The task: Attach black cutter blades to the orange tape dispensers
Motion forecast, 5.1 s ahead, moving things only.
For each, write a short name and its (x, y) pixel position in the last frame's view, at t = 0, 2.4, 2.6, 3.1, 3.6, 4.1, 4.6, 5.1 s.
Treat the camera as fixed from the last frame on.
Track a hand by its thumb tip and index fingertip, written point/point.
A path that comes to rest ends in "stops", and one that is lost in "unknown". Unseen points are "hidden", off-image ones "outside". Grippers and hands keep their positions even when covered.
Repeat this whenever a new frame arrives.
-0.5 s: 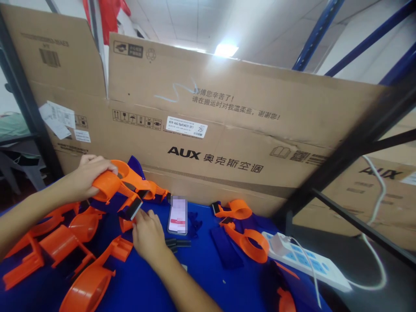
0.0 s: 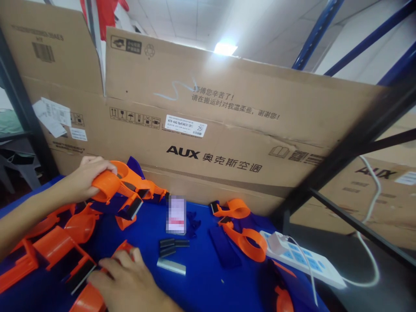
orange tape dispenser: (114, 185) (191, 235) (186, 251) (183, 269) (178, 260) (175, 261) (176, 260) (170, 262)
orange tape dispenser: (98, 288) (121, 217) stops
orange tape dispenser: (62, 249) hidden hidden (109, 256) stops
blue plastic guard plate: (112, 204) hidden hidden hidden (184, 248) (182, 248) (184, 246) (199, 244)
black blade cover: (133, 208) hidden (217, 236) (199, 243) (182, 226) (181, 228) (180, 226) (175, 228)
right hand: outside/(87, 278) (209, 230)/(207, 222) (202, 239)/(200, 232) (190, 246)/(192, 227) (192, 240)/(190, 229) (187, 238)/(182, 250) (189, 239)/(183, 250) (209, 230)/(203, 227)

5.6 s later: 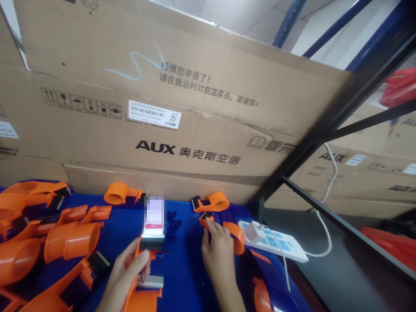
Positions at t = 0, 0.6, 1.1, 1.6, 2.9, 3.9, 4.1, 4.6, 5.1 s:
orange tape dispenser: (140, 288) (137, 281) (136, 280) (138, 281) (148, 288) (140, 291) (142, 291) (147, 297) (144, 296)
small blue end cap: hidden hidden hidden hidden (162, 254) (158, 253) (158, 252) (164, 260) (181, 242)
black blade cover: (152, 244) (146, 236) (146, 236) (147, 237) (151, 248) hidden hidden (150, 259) (151, 255)
left hand: (149, 246)/(152, 244) (145, 238)/(147, 236) (144, 238)/(144, 231) (145, 240)/(147, 236) (157, 247)/(157, 248) (151, 240)/(161, 239) (152, 240)/(159, 239) (160, 252)/(162, 255) (158, 249)/(160, 248)
right hand: (209, 228)/(204, 218) (185, 242)/(186, 233) (205, 248)/(197, 239) (202, 244)/(200, 244) (165, 263)/(163, 235) (165, 267)/(162, 238) (163, 265)/(161, 237) (169, 268)/(161, 245) (184, 240)/(178, 235)

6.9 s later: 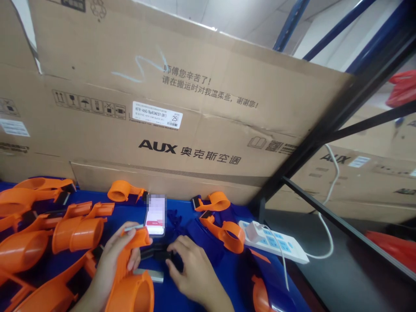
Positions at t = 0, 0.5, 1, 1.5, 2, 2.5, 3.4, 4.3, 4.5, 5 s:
orange tape dispenser: (131, 277) (140, 282) (129, 275) (117, 268) (121, 273) (129, 277) (164, 245) (132, 251) (126, 230) (117, 226)
orange tape dispenser: (123, 191) (123, 191) (123, 191) (123, 191) (123, 191) (123, 191) (123, 191) (104, 178) (99, 181) (101, 202)
blue plastic guard plate: hidden hidden hidden hidden hidden hidden hidden (125, 186) (121, 189) (127, 207)
small blue end cap: hidden hidden hidden hidden hidden hidden hidden (134, 177) (130, 170) (129, 173)
serrated metal blade: hidden (148, 236) (160, 247) (173, 242) (153, 276) (152, 272) (143, 278) hidden hidden hidden
left hand: (137, 227)/(140, 227) (151, 235)/(153, 237) unknown
right hand: (172, 259)/(168, 254) (172, 245)/(167, 243) (170, 246)/(171, 252) (182, 244)/(184, 252) (166, 282)/(163, 280) (160, 269)/(160, 271) (169, 259)/(176, 224) (136, 253)/(142, 227) (130, 223)/(134, 214) (112, 231)/(117, 218)

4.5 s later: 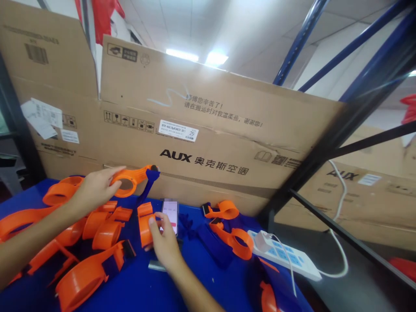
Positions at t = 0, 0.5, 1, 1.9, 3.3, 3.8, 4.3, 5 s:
orange tape dispenser: (147, 226) (139, 221) stops
orange tape dispenser: (130, 181) (132, 198) (159, 217) (179, 254) (170, 256) (153, 253) (157, 255) (162, 256)
blue plastic guard plate: (146, 190) (151, 205) (174, 219) (180, 236) (175, 239) (201, 236) stops
small blue end cap: (153, 174) (153, 177) (172, 189) (190, 219) (179, 221) (165, 213) (168, 217) (172, 222)
black blade cover: hidden hidden hidden (180, 217) (168, 219) (158, 209) (160, 213) (163, 219)
left hand: (119, 179)/(124, 166) (126, 194)/(132, 188) unknown
right hand: (152, 218)/(153, 213) (138, 224)/(141, 214) (186, 223)/(183, 207) (182, 227)/(177, 228) (179, 230)/(183, 248) (206, 219)/(201, 215) (221, 231)/(216, 223) (203, 241)/(201, 228)

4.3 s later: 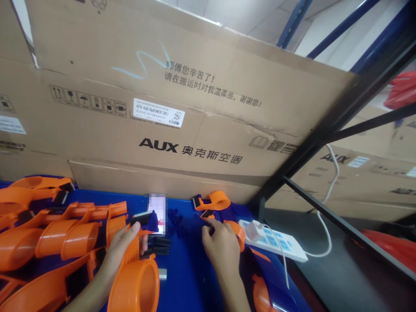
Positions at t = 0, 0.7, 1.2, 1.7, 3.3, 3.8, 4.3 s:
orange tape dispenser: (131, 272) (137, 274) (138, 274) (143, 276) (140, 281) (138, 282) (145, 281)
blue plastic guard plate: (190, 235) (191, 234) (199, 235) hidden (207, 240) stops
small blue end cap: (149, 219) (154, 224) (155, 224) (166, 230) (164, 235) stops
black blade cover: (139, 216) (143, 222) (142, 222) (153, 229) hidden hidden (152, 233)
right hand: (211, 225)/(206, 217) (192, 237)/(190, 223) (200, 234)/(201, 227) (181, 230)/(180, 224) (165, 248)/(166, 223) stops

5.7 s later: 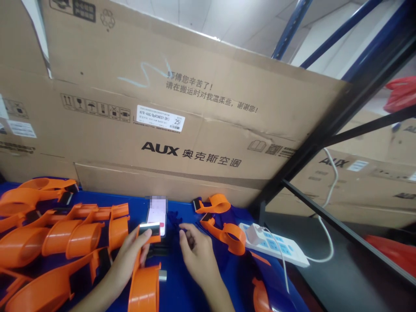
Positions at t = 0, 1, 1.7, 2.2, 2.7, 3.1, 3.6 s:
orange tape dispenser: (144, 277) (127, 269) (128, 271) (150, 281) (128, 275) (114, 274) (131, 277)
black blade cover: (150, 231) (169, 243) (162, 249) (161, 249) (160, 250) (160, 250) hidden
serrated metal blade: (150, 224) (127, 214) (128, 215) (161, 237) (192, 223) (156, 274) hidden
left hand: (151, 226)/(145, 251) (125, 218)/(133, 217) (127, 217)/(134, 231) (161, 242)/(162, 241) (137, 221)/(134, 241) (124, 212)/(119, 242) (143, 222)/(136, 250)
right hand: (182, 231)/(177, 226) (177, 247)/(172, 242) (172, 256)/(167, 251) (169, 245)/(165, 234) (194, 226)/(195, 233) (170, 274)/(165, 276) (159, 265)/(156, 268)

